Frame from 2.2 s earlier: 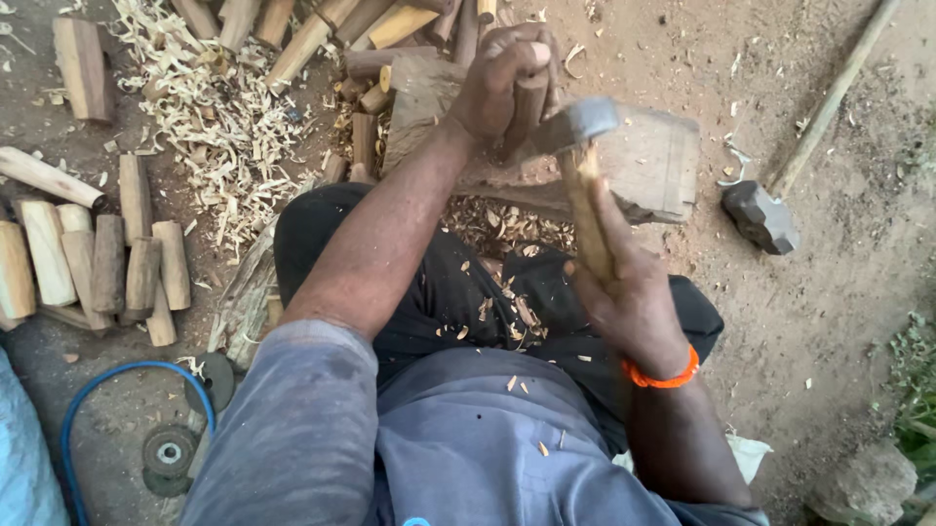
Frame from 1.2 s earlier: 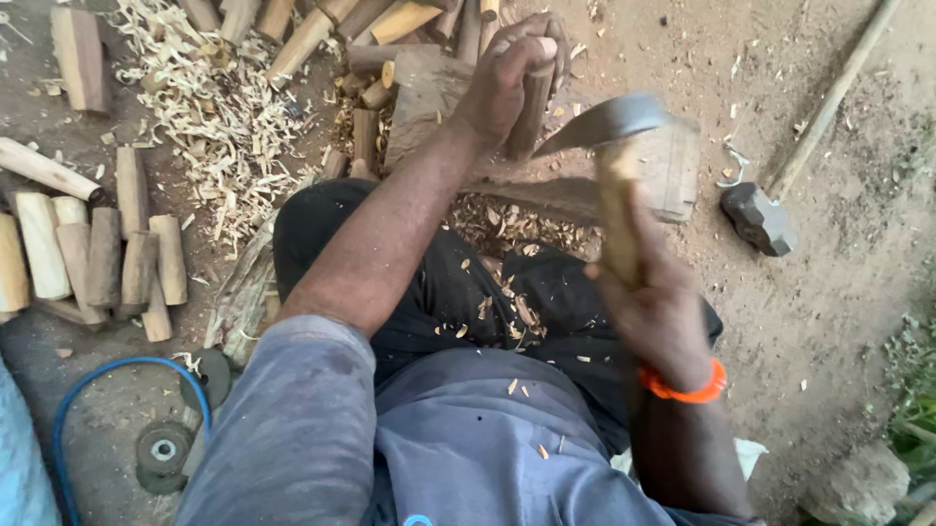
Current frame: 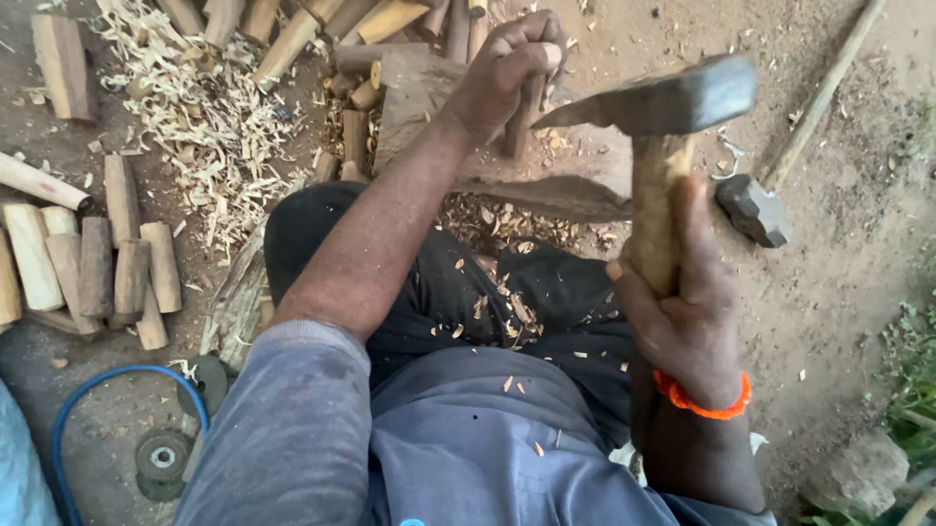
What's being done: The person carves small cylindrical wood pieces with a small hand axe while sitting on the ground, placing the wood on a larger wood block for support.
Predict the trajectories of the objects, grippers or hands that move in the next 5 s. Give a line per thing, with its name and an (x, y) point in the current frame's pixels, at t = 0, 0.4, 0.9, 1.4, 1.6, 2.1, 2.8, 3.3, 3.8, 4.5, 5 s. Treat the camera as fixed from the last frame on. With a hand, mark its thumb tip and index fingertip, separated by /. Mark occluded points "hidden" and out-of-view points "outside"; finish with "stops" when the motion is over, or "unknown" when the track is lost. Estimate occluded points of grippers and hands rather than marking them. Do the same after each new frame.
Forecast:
small hand axe with wooden handle: (661, 175) (708, 164) (685, 169) (750, 176) (595, 164) (593, 174) (683, 168) (620, 170) (596, 170) (633, 167) (637, 152)
left hand: (550, 57)/(551, 68) (566, 56)/(553, 67) (562, 68)/(556, 82) (566, 61)/(559, 84) (565, 60)/(559, 81) (571, 62)/(560, 81) (575, 51)/(555, 71) (551, 57)/(549, 77) (561, 59)/(560, 79) (573, 61)/(567, 76) (571, 60)/(564, 72)
right hand: (617, 266)/(691, 186) (647, 269)/(738, 188) (635, 268)/(717, 185) (665, 281)/(767, 210) (594, 259)/(628, 174) (594, 256)/(623, 164) (618, 263)/(700, 180) (596, 258)/(650, 175) (601, 254)/(633, 170) (617, 262)/(661, 177) (613, 254)/(662, 158)

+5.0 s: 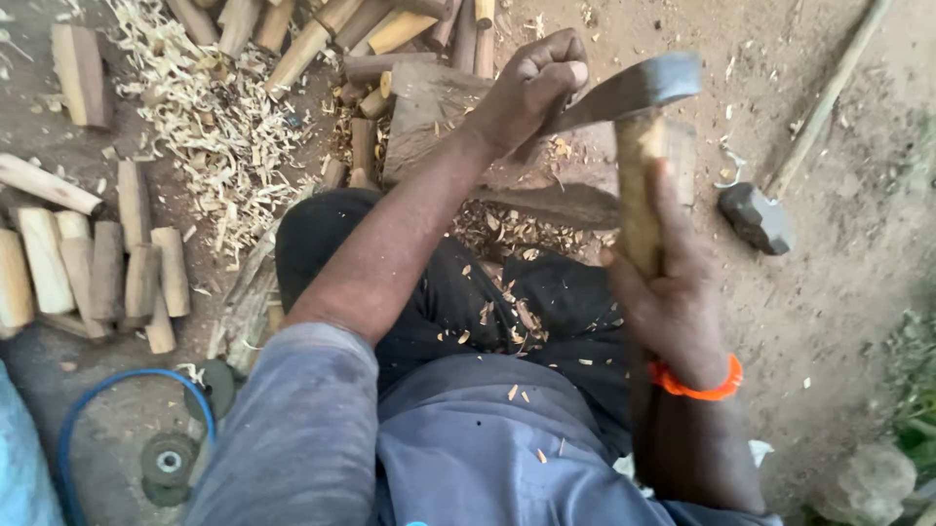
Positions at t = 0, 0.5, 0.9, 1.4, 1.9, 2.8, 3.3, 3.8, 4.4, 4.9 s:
small hand axe with wooden handle: (641, 161) (632, 172) (709, 178) (728, 164) (718, 163) (667, 173) (668, 172) (643, 162) (593, 177) (620, 177)
dark brown cylindrical wood piece: (541, 123) (546, 119) (537, 120) (525, 111) (531, 112) (521, 108) (530, 114) (533, 118) (537, 118) (545, 111)
left hand: (576, 72)/(568, 84) (578, 65)/(575, 75) (578, 71)/(568, 80) (555, 63)/(556, 81) (552, 65)/(553, 81) (532, 47)/(548, 61) (561, 66)/(554, 76) (577, 67)/(563, 79) (578, 66)/(565, 77) (571, 58)/(567, 69)
right hand: (617, 261)/(666, 166) (614, 264)/(656, 176) (653, 284)/(742, 199) (658, 270)/(750, 185) (647, 264)/(735, 177) (623, 272)/(698, 191) (622, 262)/(691, 180) (608, 265)/(653, 186) (583, 260)/(613, 172) (619, 229)/(633, 183)

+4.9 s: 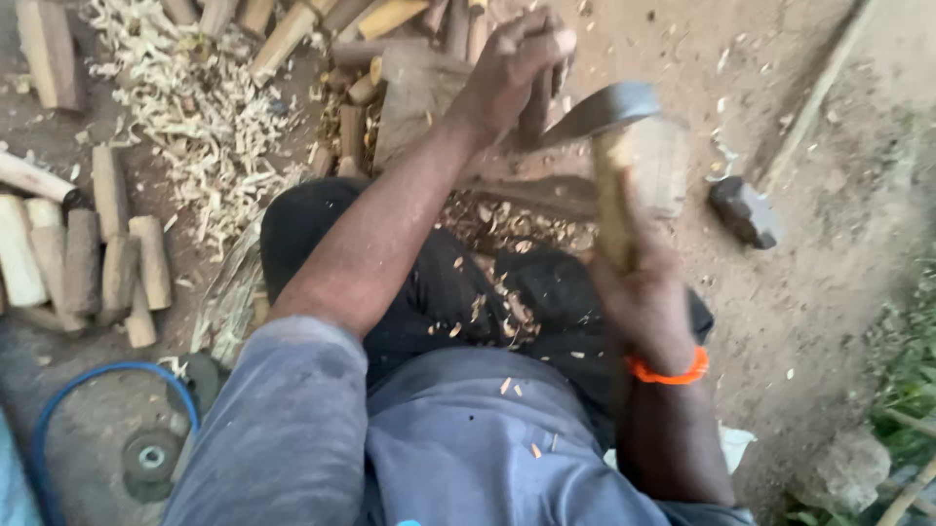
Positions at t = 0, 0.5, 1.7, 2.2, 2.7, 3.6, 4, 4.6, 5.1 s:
small hand axe with wooden handle: (613, 169) (650, 157) (589, 176) (609, 179) (636, 163) (685, 169) (655, 170) (642, 195) (631, 190)
dark brown cylindrical wood piece: (537, 102) (532, 102) (526, 110) (524, 106) (525, 94) (516, 98) (511, 93) (556, 42) (520, 99)
left hand: (563, 47)/(559, 58) (577, 58)/(557, 64) (558, 60)/(552, 67) (542, 56)/(543, 63) (548, 37)/(546, 56) (533, 26)/(542, 60) (536, 31)/(539, 50) (536, 19)/(508, 7) (516, 16)/(550, 62)
right hand: (613, 223)/(627, 175) (618, 257)/(671, 174) (590, 268)/(621, 184) (593, 261)/(630, 175) (599, 255)/(650, 174) (633, 262)/(716, 182) (607, 261)/(678, 179) (611, 259)/(667, 193) (599, 268)/(653, 193)

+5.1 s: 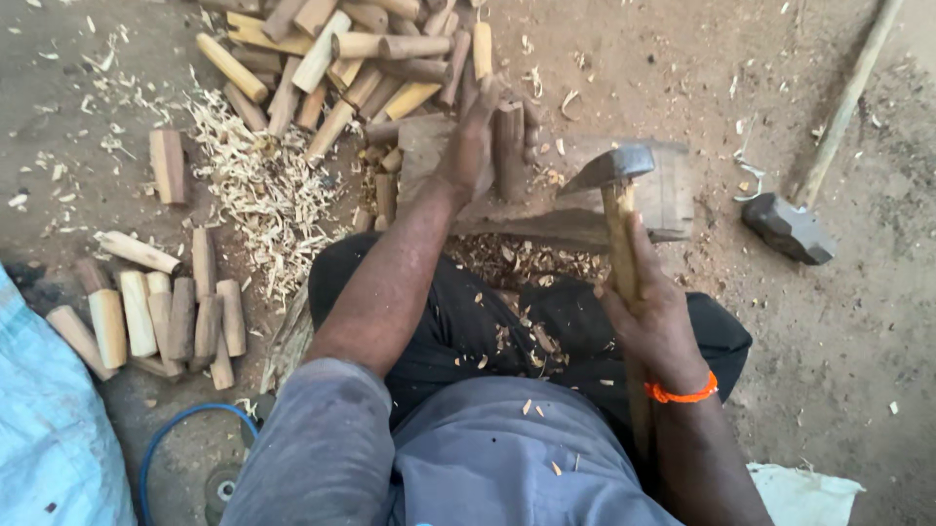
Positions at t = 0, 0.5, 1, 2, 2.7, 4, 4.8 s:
small hand axe with wooden handle: (620, 216) (703, 200) (650, 179) (604, 214) (569, 173) (755, 149) (567, 165)
dark brown cylindrical wood piece: (509, 150) (511, 161) (513, 159) (494, 138) (497, 124) (505, 116) (502, 114)
left hand: (494, 87)/(532, 118) (529, 120)/(528, 129) (539, 117)/(529, 127) (488, 55)/(486, 69) (503, 52)/(499, 63) (516, 48)/(517, 67) (531, 53)/(511, 56)
right hand: (602, 292)/(640, 217) (653, 299)/(737, 205) (614, 274)/(670, 182) (590, 296)/(623, 223) (575, 268)/(596, 175) (661, 295)/(710, 224) (586, 266)/(595, 184)

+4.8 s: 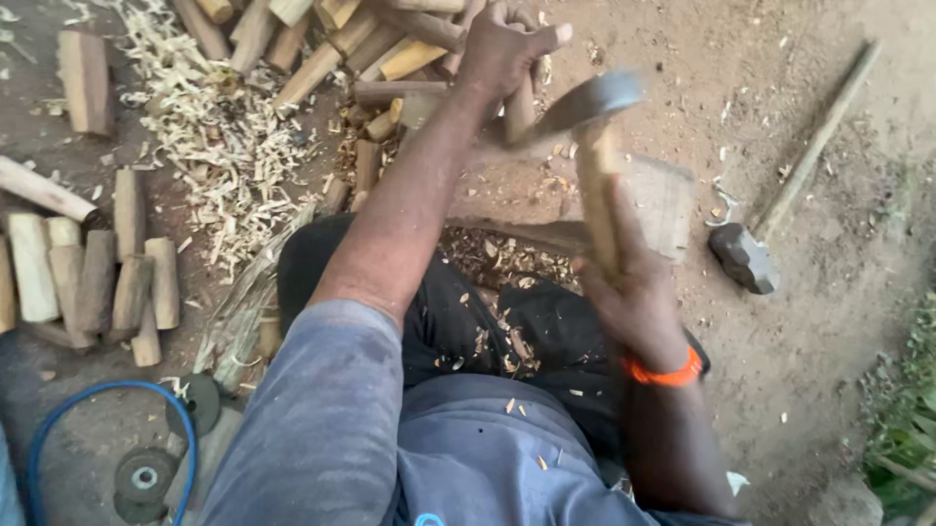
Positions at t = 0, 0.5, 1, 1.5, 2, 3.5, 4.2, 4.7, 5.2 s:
small hand axe with wooden handle: (598, 168) (605, 168) (605, 169) (642, 169) (658, 164) (582, 174) (668, 192) (675, 242) (702, 233)
dark brown cylindrical wood piece: (518, 96) (514, 102) (514, 99) (510, 99) (511, 94) (506, 97) (473, 79) (103, 273) (92, 301)
left hand: (564, 37)/(538, 36) (546, 16)/(539, 25) (558, 31)/(537, 33) (565, 14)/(539, 33) (561, 17)/(538, 29) (531, 5)/(524, 24) outside (73, 174)/(32, 152) (327, 274)/(321, 255)
right hand: (596, 274)/(629, 194) (593, 269)/(623, 190) (606, 277)/(642, 197) (611, 269)/(642, 197) (630, 280)/(657, 228) (590, 268)/(624, 178) (636, 281)/(675, 207) (644, 271)/(656, 281) (658, 291)/(726, 230)

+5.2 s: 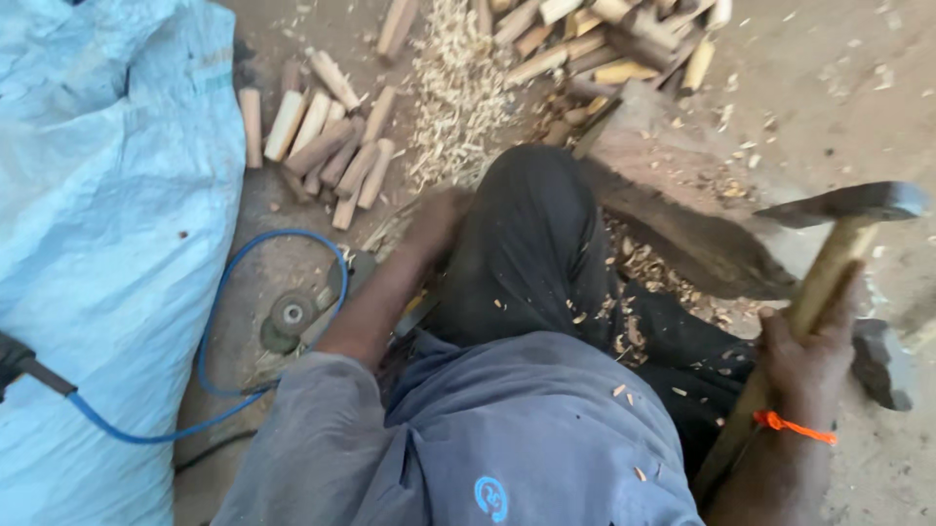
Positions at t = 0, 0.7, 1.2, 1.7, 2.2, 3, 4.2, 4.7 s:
small hand axe with wooden handle: (831, 270) (855, 276) (844, 282) (844, 275) (810, 281) (808, 271) (777, 193) (800, 191)
light brown cylindrical wood piece: (556, 134) hidden hidden (620, 22) (719, 78) (700, 230) (708, 148) (719, 141)
left hand: (464, 208)/(465, 193) (521, 170)/(525, 150) (534, 151)/(514, 144) outside (741, 32)/(736, 15) (788, 196)/(770, 203) (768, 97)/(747, 100) (776, 101)/(756, 105)
right hand: (764, 317)/(858, 273) (780, 324)/(885, 278) (777, 333)/(869, 291) (773, 327)/(860, 283) (755, 330)/(834, 286) (745, 326)/(829, 288) (755, 283)/(823, 217) (768, 298)/(832, 243)

